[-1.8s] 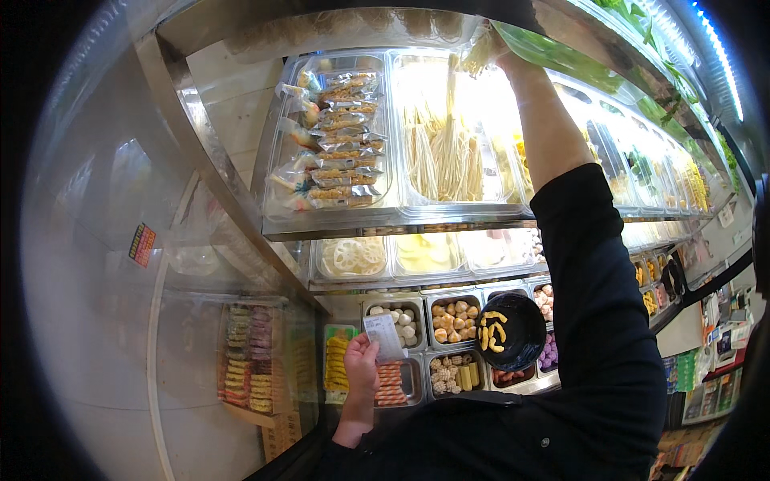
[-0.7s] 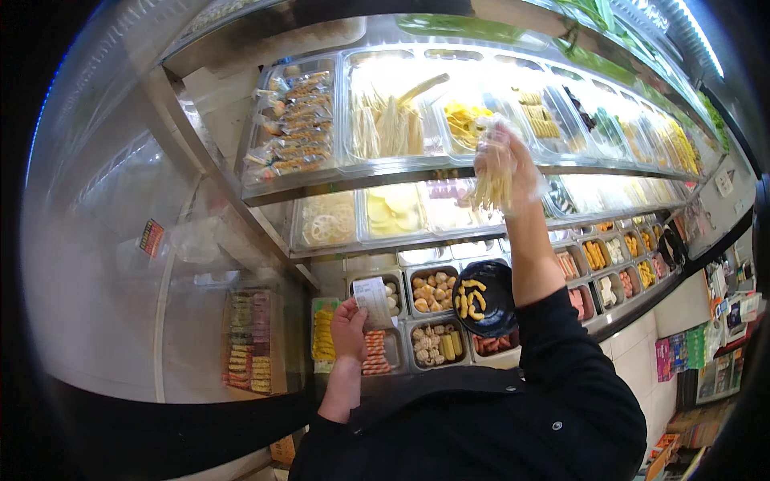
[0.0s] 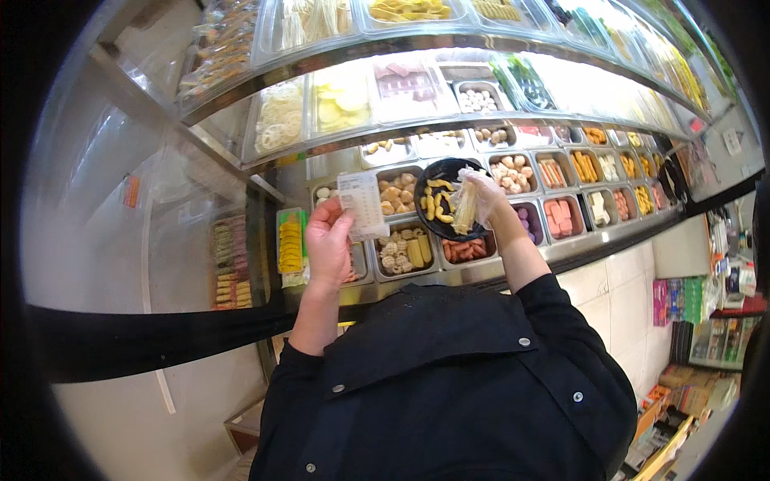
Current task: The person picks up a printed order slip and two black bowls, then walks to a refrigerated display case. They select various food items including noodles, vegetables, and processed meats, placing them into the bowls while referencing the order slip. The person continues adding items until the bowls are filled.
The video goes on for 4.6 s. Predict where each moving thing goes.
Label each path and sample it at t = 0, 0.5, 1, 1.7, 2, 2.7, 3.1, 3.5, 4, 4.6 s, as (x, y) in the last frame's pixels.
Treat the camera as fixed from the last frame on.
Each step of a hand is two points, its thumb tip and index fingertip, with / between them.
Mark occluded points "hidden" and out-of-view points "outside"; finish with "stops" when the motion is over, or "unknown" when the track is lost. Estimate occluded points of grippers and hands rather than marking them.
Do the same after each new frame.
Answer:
printed order slip: (362, 206) (364, 212) (369, 202) (361, 205) (350, 198) (318, 179) (316, 163) (270, 99) (316, 30) (321, 84)
small bunch of enoki mushrooms: hidden hidden hidden hidden hidden hidden (334, 31) outside outside outside
left hand: (349, 213)/(346, 200) (353, 219)/(350, 207) (358, 209)/(353, 195) (350, 213)/(346, 201) (341, 204)/(337, 193) (306, 189)/(304, 178) (303, 176)/(302, 163) (272, 49)/(265, 29) outside (302, 3)/outside
right hand: (465, 177)/(460, 181) (453, 188)/(455, 191) (453, 187)/(456, 189) (465, 188)/(473, 182) (428, 56)/(437, 59) (345, 21)/(338, 25) (341, 32)/(332, 35) outside outside outside

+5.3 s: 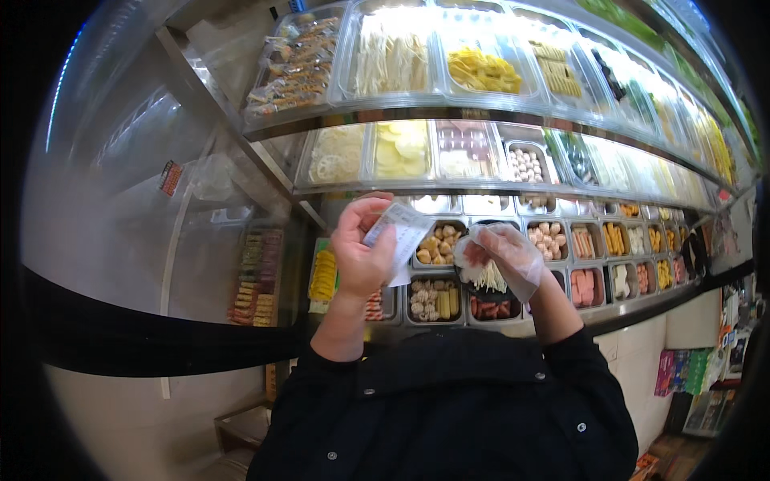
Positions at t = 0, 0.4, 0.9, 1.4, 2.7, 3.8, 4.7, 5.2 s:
printed order slip: (398, 238) (438, 257) (458, 266) (493, 266) (571, 274) (641, 285) (626, 236) (619, 237)
black bowl: (491, 257) (491, 257) (491, 257) (491, 257) (472, 254) (653, 274) (662, 271) (662, 271)
large bunch of enoki mushrooms: (487, 278) hidden hidden hidden (474, 257) (655, 273) stops
left hand: (390, 224)/(384, 202) (427, 276)/(404, 239) (431, 278)/(429, 268) (471, 274)/(470, 270) (562, 280)/(560, 273) (637, 284)/(635, 282) (621, 236)/(619, 233) (614, 236)/(612, 234)
right hand: (484, 233)/(469, 250) (453, 227)/(445, 226) (479, 241)/(470, 239) (517, 250)/(509, 243) (498, 281)/(494, 280) (663, 290)/(659, 295) (684, 149)/(680, 146) (669, 141)/(666, 139)

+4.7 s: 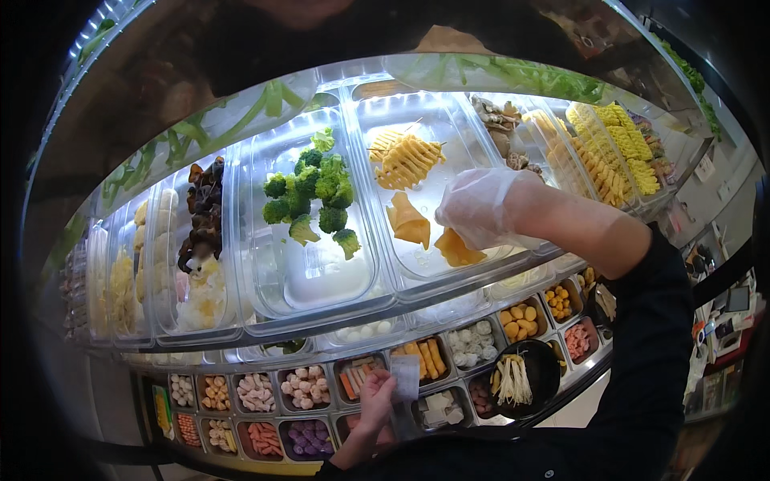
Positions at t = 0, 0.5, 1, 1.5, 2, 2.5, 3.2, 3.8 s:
printed order slip: (405, 376) (396, 378) (393, 377) (388, 379) (406, 397) (455, 408) (540, 391) (514, 393)
yellow fried tofu piece: (409, 221) (411, 234) (413, 213) (416, 190) (551, 280) (521, 369) stops
yellow fried tofu piece: (458, 249) (458, 249) (462, 255) (436, 179) (589, 287) (534, 382) stops
left hand: (393, 379)/(390, 375) (383, 379)/(381, 376) (380, 381)/(378, 376) (374, 381)/(371, 378) (389, 400)/(389, 398) (440, 413)/(438, 408) (532, 398)/(528, 396) (503, 403)/(499, 400)
right hand: (471, 226)/(465, 219) (419, 229)/(415, 225) (460, 241)/(453, 236) (434, 179)/(428, 170) (547, 285)/(556, 264) (535, 365)/(536, 357) (574, 358)/(570, 353) (592, 337)/(585, 332)

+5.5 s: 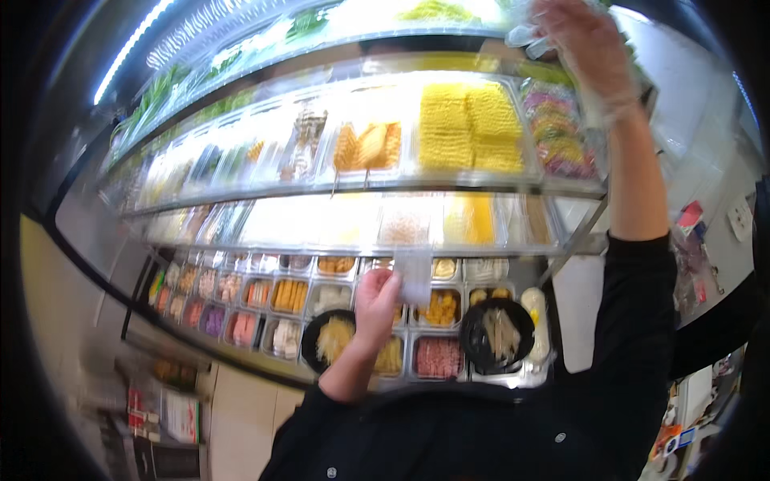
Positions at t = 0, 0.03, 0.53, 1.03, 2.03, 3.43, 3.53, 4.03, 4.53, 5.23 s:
printed order slip: (413, 274) (409, 276) (378, 292) (358, 287) (363, 292) (345, 301) (343, 302) (340, 316) (338, 320) (333, 318)
bunch of napa cabbage leaves: (436, 12) (436, 12) (436, 12) outside (401, 17) outside outside (425, 5) (416, 19) outside
left hand: (394, 278)/(395, 275) (391, 278)/(392, 275) (355, 281)/(357, 278) (340, 281)/(345, 278) (346, 288)/(351, 283) (329, 294)/(332, 292) (328, 295)/(330, 295) (324, 307)/(325, 307) (322, 313)/(321, 313) (317, 309)/(318, 309)
right hand: (546, 30)/(533, 16) (538, 16)/(526, 5) outside outside (384, 43)/(390, 31) outside outside outside (388, 28)/(413, 13) outside

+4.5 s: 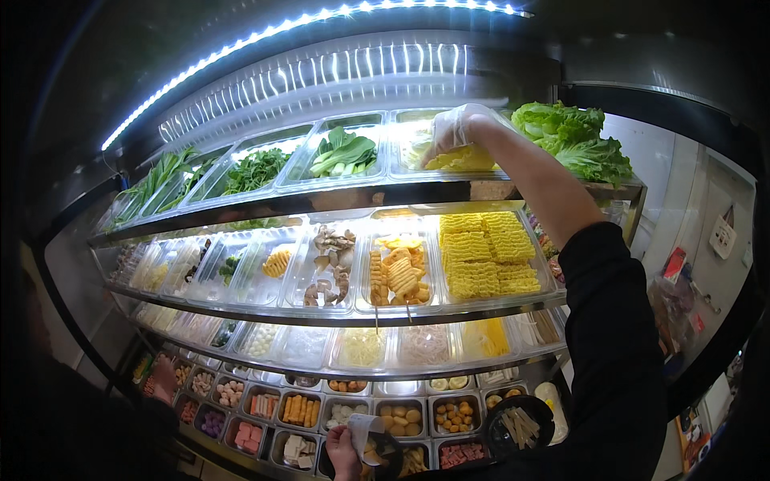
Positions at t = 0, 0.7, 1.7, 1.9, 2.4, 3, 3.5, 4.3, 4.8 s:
printed order slip: (363, 435) (360, 434) outside outside outside (345, 476) (355, 439) stops
bunch of napa cabbage leaves: (455, 152) (487, 59) (375, 453) (368, 458) stops
small napa cabbage leaf: hidden hidden (385, 437) (392, 434) (390, 440) (477, 338) (482, 158) (482, 164) (482, 164)
broad napa cabbage leaf: hidden hidden hidden hidden hidden hidden (438, 148) (432, 133) (435, 121)
left hand: (346, 429)/(345, 429) (342, 427)/(343, 427) outside outside outside (331, 471)/(331, 469) (340, 435)/(335, 430) stops
right hand: (427, 159)/(445, 141) (488, 44)/(491, 36) (371, 433)/(374, 434) (380, 429)/(381, 427) (372, 424)/(372, 434) (459, 301)/(456, 311) (462, 156)/(471, 144) (460, 158)/(442, 139) (453, 161)/(434, 133)

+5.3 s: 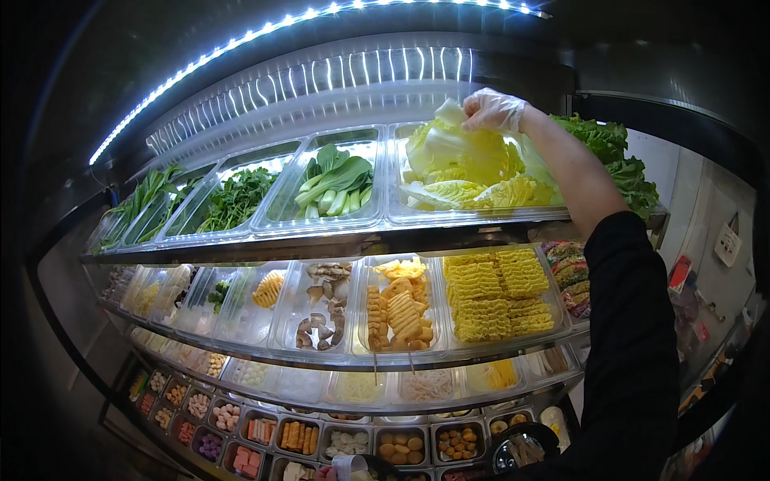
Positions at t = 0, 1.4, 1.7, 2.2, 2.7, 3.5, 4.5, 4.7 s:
printed order slip: (349, 467) outside outside outside outside outside outside outside
broad napa cabbage leaf: (455, 147) (383, 450) outside outside hidden hidden hidden hidden
left hand: (333, 468)/(332, 466) outside outside outside outside outside outside outside
right hand: (464, 130)/(463, 127) (401, 442)/(408, 434) (365, 473)/(370, 466) (382, 470)/(385, 467) outside outside outside outside

